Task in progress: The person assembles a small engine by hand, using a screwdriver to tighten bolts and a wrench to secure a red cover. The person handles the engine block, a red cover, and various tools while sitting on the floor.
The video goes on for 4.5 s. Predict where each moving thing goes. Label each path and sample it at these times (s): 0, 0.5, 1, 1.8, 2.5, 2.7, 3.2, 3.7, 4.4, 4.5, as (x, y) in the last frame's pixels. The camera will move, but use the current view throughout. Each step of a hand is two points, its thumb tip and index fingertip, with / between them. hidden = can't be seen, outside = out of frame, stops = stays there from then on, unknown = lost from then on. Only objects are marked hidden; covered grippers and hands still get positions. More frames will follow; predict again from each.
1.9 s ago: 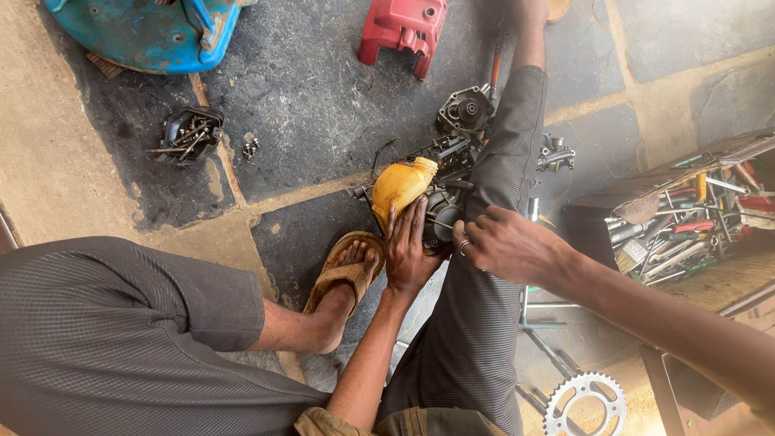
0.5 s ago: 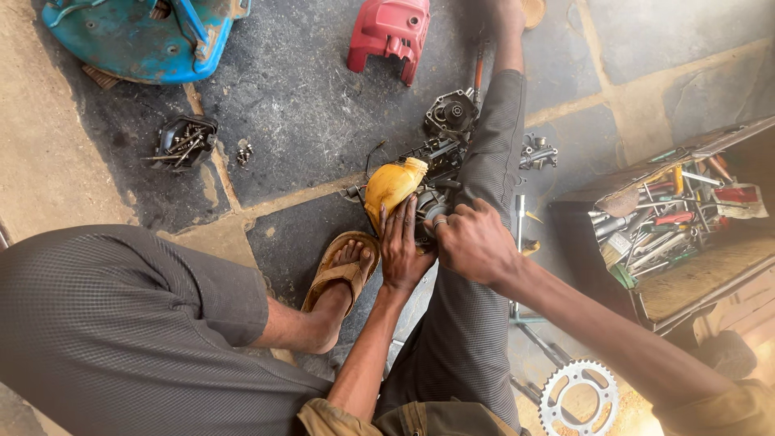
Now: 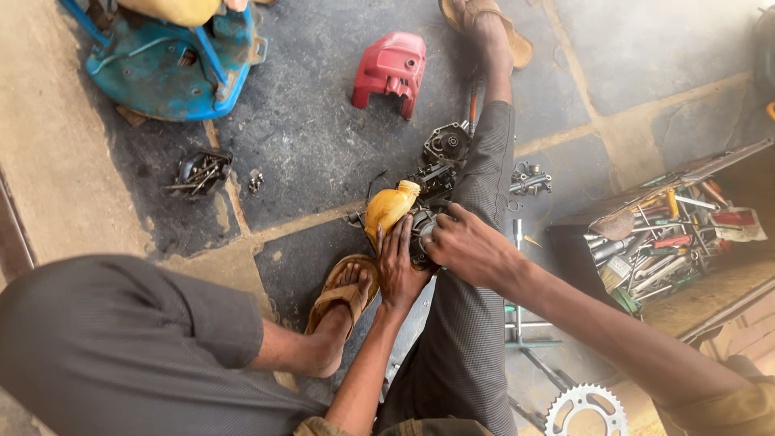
small engine with yellow fuel tank: (412, 216) (413, 220) (404, 210) (382, 211) (370, 220) (368, 214) (362, 220) (361, 226) (366, 249) (366, 249)
screwdriver: (429, 241) (474, 197) hidden hidden hidden hidden hidden hidden hidden hidden
left hand: (439, 258)/(406, 213) (440, 259)/(417, 204) (424, 249)/(422, 195) (403, 239)/(357, 208) (396, 249)/(346, 230) (397, 244)/(346, 230) (395, 260)/(350, 245) (382, 278)/(358, 275) (372, 68)/(373, 85) (371, 52)/(381, 74)
right hand: (447, 251)/(443, 239) (510, 224)/(486, 198) (492, 371)/(497, 346) (539, 249)/(541, 240) (387, 211)/(412, 172) (388, 217)/(400, 169) (384, 245)/(389, 188) (379, 270)/(376, 202) (446, 221)/(448, 220) (446, 217)/(445, 218)

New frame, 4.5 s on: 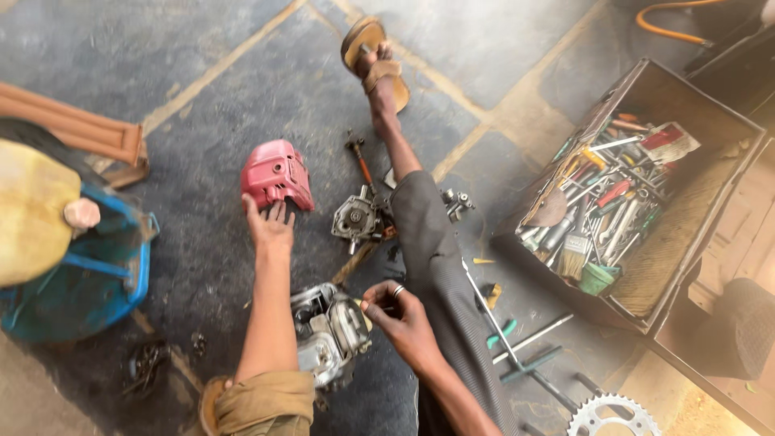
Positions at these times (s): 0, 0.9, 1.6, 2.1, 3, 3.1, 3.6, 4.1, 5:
small engine with yellow fuel tank: (327, 333) (327, 333) (327, 333) (327, 333) (342, 361) (341, 363) (345, 363) (345, 361) (332, 376)
red plastic engine cover: (276, 174) (316, 291) (337, 306) (334, 311) (332, 315) (331, 317) (335, 318) (340, 313) (334, 324)
left hand: (237, 183)/(265, 187) (237, 302)/(265, 291) (274, 319)/(287, 333) (275, 324)/(276, 338) (277, 326)/(271, 316) (277, 326)/(271, 316) (287, 323)/(274, 316) (301, 317)/(280, 317) (245, 345)/(269, 332)
right hand: (365, 304)/(367, 303) (341, 329)/(342, 262) (346, 315)/(350, 279) (339, 310)/(343, 281) (295, 301)/(300, 269) (277, 297)/(278, 267) (279, 308)/(289, 291) (334, 271)/(338, 259) (290, 359)/(276, 346)

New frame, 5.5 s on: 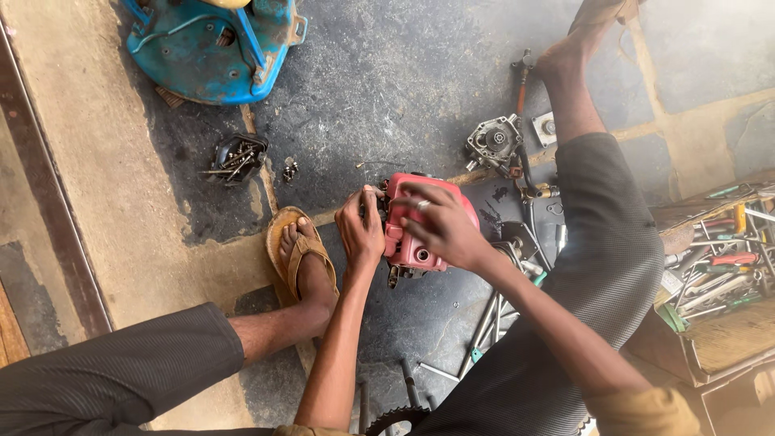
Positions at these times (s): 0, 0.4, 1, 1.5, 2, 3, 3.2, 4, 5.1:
small engine with yellow fuel tank: (400, 260) (395, 262) (395, 264) (375, 228) (375, 221) (368, 219) (372, 225) stops
red plastic engine cover: (426, 220) (422, 220) (421, 220) (415, 215) (415, 216) (411, 214) (421, 217) (431, 213) (435, 224)
small metal bolt: hidden hidden hidden hidden hidden (266, 135) (377, 164) (423, 254) hidden
left hand: (368, 188)/(378, 196) (372, 188)/(379, 196) (377, 188)/(378, 190) (345, 182)/(347, 178) (268, 166)/(269, 159) (271, 128)/(273, 122) (377, 175)/(380, 166) (445, 268)/(415, 194) (411, 260)/(422, 230)
right hand: (406, 226)/(398, 206) (416, 284)/(432, 197) (426, 278)/(433, 194) (425, 267)/(435, 195) (422, 234)/(428, 196) (414, 220)/(421, 186) (441, 207)/(445, 177) (433, 263)/(425, 250) (430, 280)/(418, 260)

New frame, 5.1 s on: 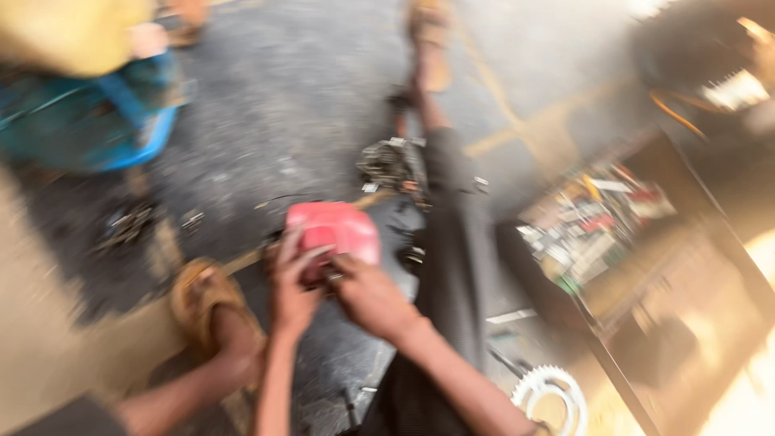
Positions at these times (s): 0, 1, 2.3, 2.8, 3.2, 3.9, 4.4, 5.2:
red plastic engine cover: (332, 239) (322, 244) (325, 247) (287, 244) stops
metal T-handle socket wrench: (415, 330) (415, 330) hidden (358, 255) (355, 256) (329, 270) (328, 245) (337, 243)
left hand: (323, 280)/(325, 249) (312, 288)/(309, 275) (328, 263)/(317, 241) (335, 272)/(338, 267) (336, 272)/(337, 266) (327, 271)/(322, 254) (332, 275)/(334, 253) (346, 282)/(345, 266)
right hand: (339, 291)/(324, 275) (429, 343)/(434, 335) unknown

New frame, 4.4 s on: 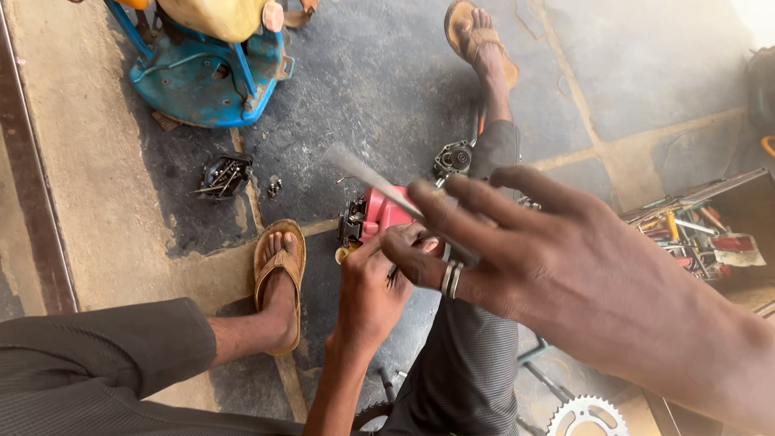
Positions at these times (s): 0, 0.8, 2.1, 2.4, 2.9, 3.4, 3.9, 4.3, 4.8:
metal T-handle socket wrench: (424, 220) (427, 222) (453, 248) (467, 253) (472, 255) (466, 253) (452, 244) (431, 220) (445, 216)
left hand: (416, 251)/(422, 231) (423, 262)/(426, 246) (427, 261)/(438, 238) (424, 257)/(438, 233) (431, 256)/(442, 236) (422, 259)/(439, 236) (417, 256)/(440, 232) (418, 251)/(431, 232) (424, 255)/(438, 236)
right hand: (496, 273)/(412, 247) (526, 289)/(491, 275) (506, 251)/(469, 223) (518, 288)/(463, 258) (517, 272)/(468, 244) (491, 268)/(465, 231) (509, 265)/(470, 227) (514, 268)/(471, 246) (522, 282)/(458, 254)

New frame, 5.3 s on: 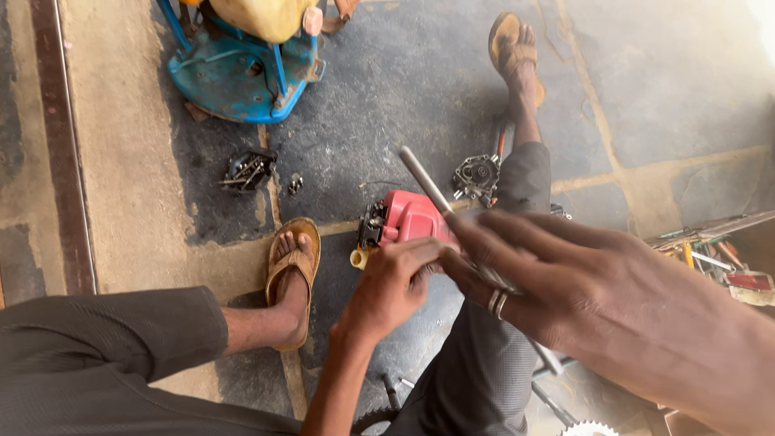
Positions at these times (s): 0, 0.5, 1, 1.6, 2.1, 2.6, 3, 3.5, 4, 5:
small engine with yellow fuel tank: (371, 230) (371, 230) (371, 230) (371, 230) (371, 230) hidden hidden hidden (374, 215) (370, 225)
red plastic engine cover: (414, 220) (414, 220) (414, 220) (414, 220) (414, 220) (413, 211) (397, 211) (410, 217) (418, 224) (420, 225)
metal T-handle socket wrench: (466, 242) (474, 228) (482, 222) (488, 243) (421, 220) (430, 221) (442, 225) (435, 246) (484, 275) (540, 213)
left hand: (437, 268)/(459, 251) (442, 262)/(465, 243) (447, 263)/(466, 245) (450, 263)/(466, 244) (425, 254)/(423, 252) (418, 277)/(416, 203) (419, 258)/(406, 211) (436, 259)/(418, 190) (434, 263)/(415, 204) (444, 271)/(418, 208)
right hand: (524, 292)/(477, 253) (533, 260)/(490, 225) (489, 262)/(530, 257) (512, 273)/(533, 256) (524, 268)/(478, 231) (457, 253)/(432, 243) (429, 242)/(416, 228) (467, 276)/(454, 259) (485, 313)/(470, 305) (494, 219)/(495, 186)

